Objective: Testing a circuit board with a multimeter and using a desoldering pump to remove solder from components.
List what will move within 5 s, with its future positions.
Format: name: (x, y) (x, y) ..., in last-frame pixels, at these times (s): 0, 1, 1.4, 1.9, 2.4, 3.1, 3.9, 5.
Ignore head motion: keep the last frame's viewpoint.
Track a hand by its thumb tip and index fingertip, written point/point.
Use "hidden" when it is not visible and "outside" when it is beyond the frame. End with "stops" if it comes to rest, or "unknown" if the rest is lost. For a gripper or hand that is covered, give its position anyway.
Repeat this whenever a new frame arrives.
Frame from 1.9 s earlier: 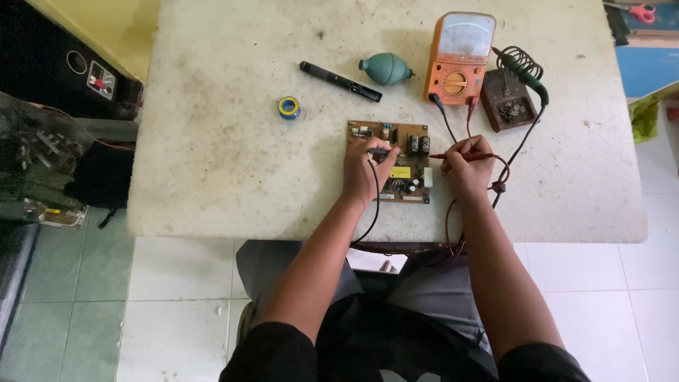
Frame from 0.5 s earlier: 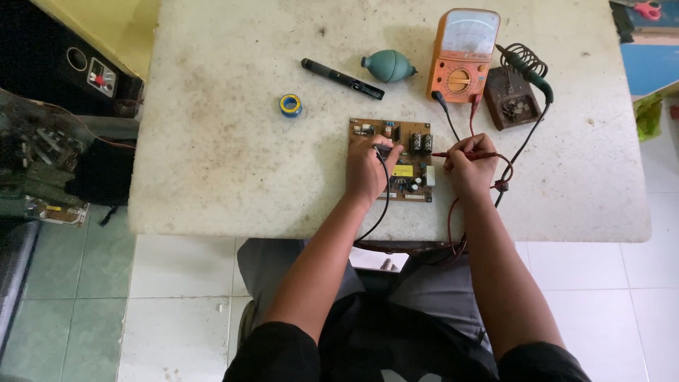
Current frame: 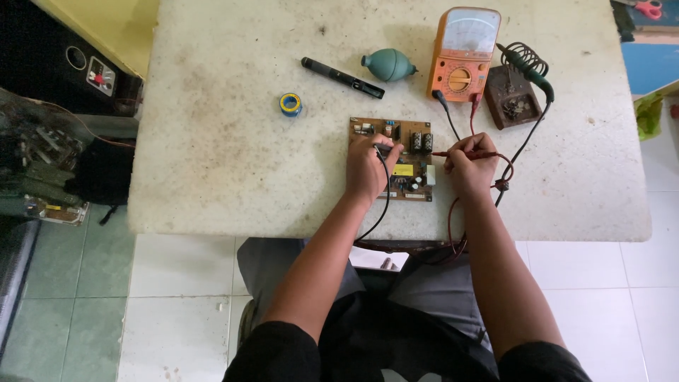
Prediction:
red multimeter probe: (462, 155) (441, 154) (438, 153) (439, 152) (438, 151) (438, 152) (468, 157) (475, 160)
black multimeter probe: (383, 150) (383, 150) (383, 149) (381, 148) (382, 148) (382, 149) (383, 150) (321, 154)
left hand: (403, 147)/(392, 150) (403, 147)/(392, 150) (403, 147)/(392, 150) (402, 145)/(391, 147) (402, 145)/(392, 148) (401, 144)/(390, 149) (403, 146)/(393, 149) (337, 151)/(329, 153)
right hand: (453, 155)/(465, 154) (442, 154)/(447, 151) (437, 155)/(442, 151) (436, 153)/(442, 150) (436, 154)/(441, 150) (436, 153)/(441, 149) (470, 163)/(478, 161) (471, 166)/(473, 160)

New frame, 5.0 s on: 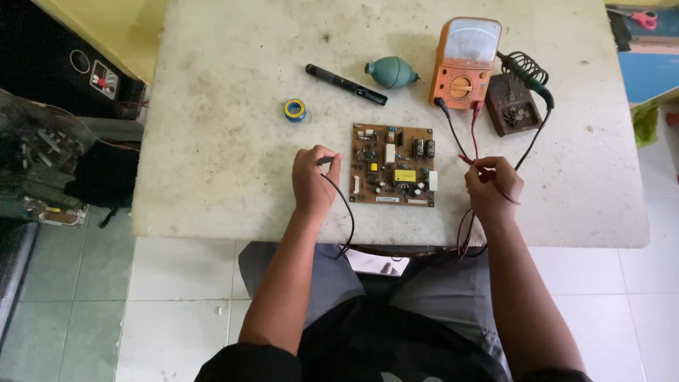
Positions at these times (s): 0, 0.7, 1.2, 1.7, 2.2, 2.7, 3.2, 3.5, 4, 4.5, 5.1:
green rubber air blower bulb: (392, 72) (392, 72) (387, 74) (389, 100) (390, 99) (394, 98) (407, 96) (411, 99) (410, 98) (406, 98) (400, 98)
right hand: (473, 173)/(475, 167) (445, 157)/(449, 172) (393, 93)/(388, 48) (370, 125)/(390, 102) (374, 119)/(394, 93) (379, 115)/(394, 98) (387, 113)/(410, 92) (390, 112)/(411, 96) (389, 111)/(409, 97) (386, 110)/(407, 98) (382, 114)/(402, 101)

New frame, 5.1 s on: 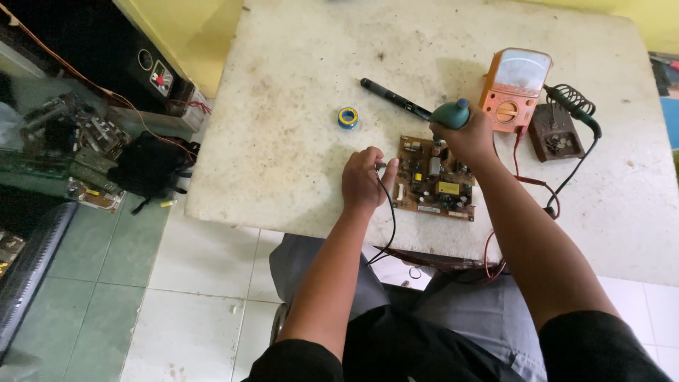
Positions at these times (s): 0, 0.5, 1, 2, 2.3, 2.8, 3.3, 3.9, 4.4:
green rubber air blower bulb: (449, 116) (444, 120) (438, 119) (426, 131) (419, 137) stops
right hand: (429, 129)/(449, 119) (425, 134)/(444, 124) (418, 134)/(439, 120) (402, 149)/(420, 135) (399, 152)/(411, 137) (404, 162)/(418, 143) stops

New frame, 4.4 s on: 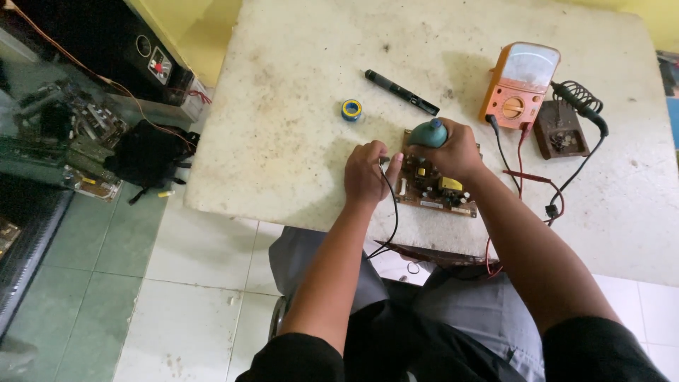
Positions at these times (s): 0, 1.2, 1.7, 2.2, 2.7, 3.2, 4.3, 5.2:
green rubber air blower bulb: (429, 134) (433, 132) (463, 145) (459, 156) (455, 153) (480, 167) (471, 174) (429, 161)
right hand: (405, 155)/(422, 139) (409, 155)/(428, 136) (436, 153)/(473, 134) (423, 165)/(459, 152) (426, 161)/(456, 157) (451, 177)/(482, 150) (449, 184)/(475, 168) (430, 176)/(431, 159)

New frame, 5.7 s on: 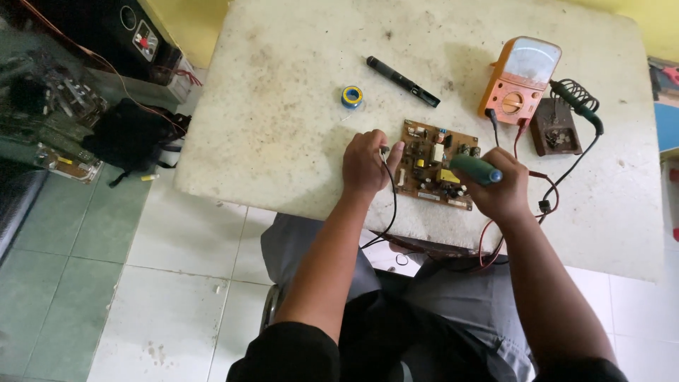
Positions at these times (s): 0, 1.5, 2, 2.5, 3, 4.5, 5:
green rubber air blower bulb: (474, 169) (452, 226) (454, 224) (452, 225) (467, 228) (480, 232) (483, 232)
left hand: (403, 148)/(385, 147) (403, 146)/(384, 147) (403, 147)/(385, 148) (403, 147)/(385, 147) (405, 149)/(385, 147) (363, 275)/(345, 235) (363, 276)/(348, 242)
right hand: (458, 171)/(478, 171) (439, 223)/(452, 225) (438, 226)/(462, 221) (442, 225)/(458, 224) (444, 229)/(481, 221) (465, 226)/(489, 232) (466, 227)/(491, 233)

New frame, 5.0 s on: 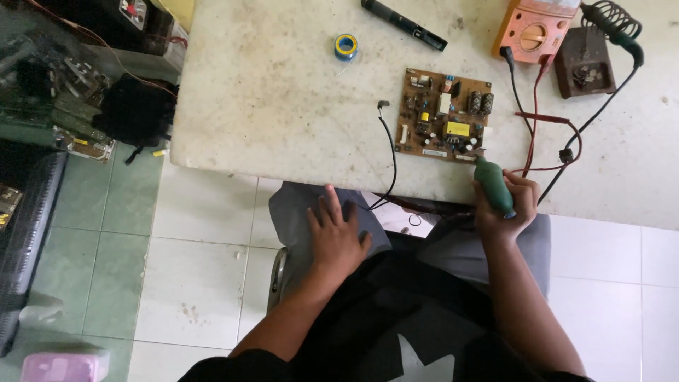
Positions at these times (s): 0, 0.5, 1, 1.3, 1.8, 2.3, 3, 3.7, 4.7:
green rubber air blower bulb: (493, 186) (496, 185) (494, 183) (503, 181) (515, 107) (508, 94) (507, 87) (508, 60) (480, 55)
left hand: (368, 237)/(352, 204) (395, 250)/(386, 233) stops
right hand: (475, 181)/(502, 187) (479, 178)/(499, 178) (477, 179)/(501, 176) (476, 180)/(521, 165) (491, 123)/(523, 88) (492, 108)/(516, 95) (492, 107)/(518, 92) (485, 89)/(518, 62) (470, 73)/(485, 53)

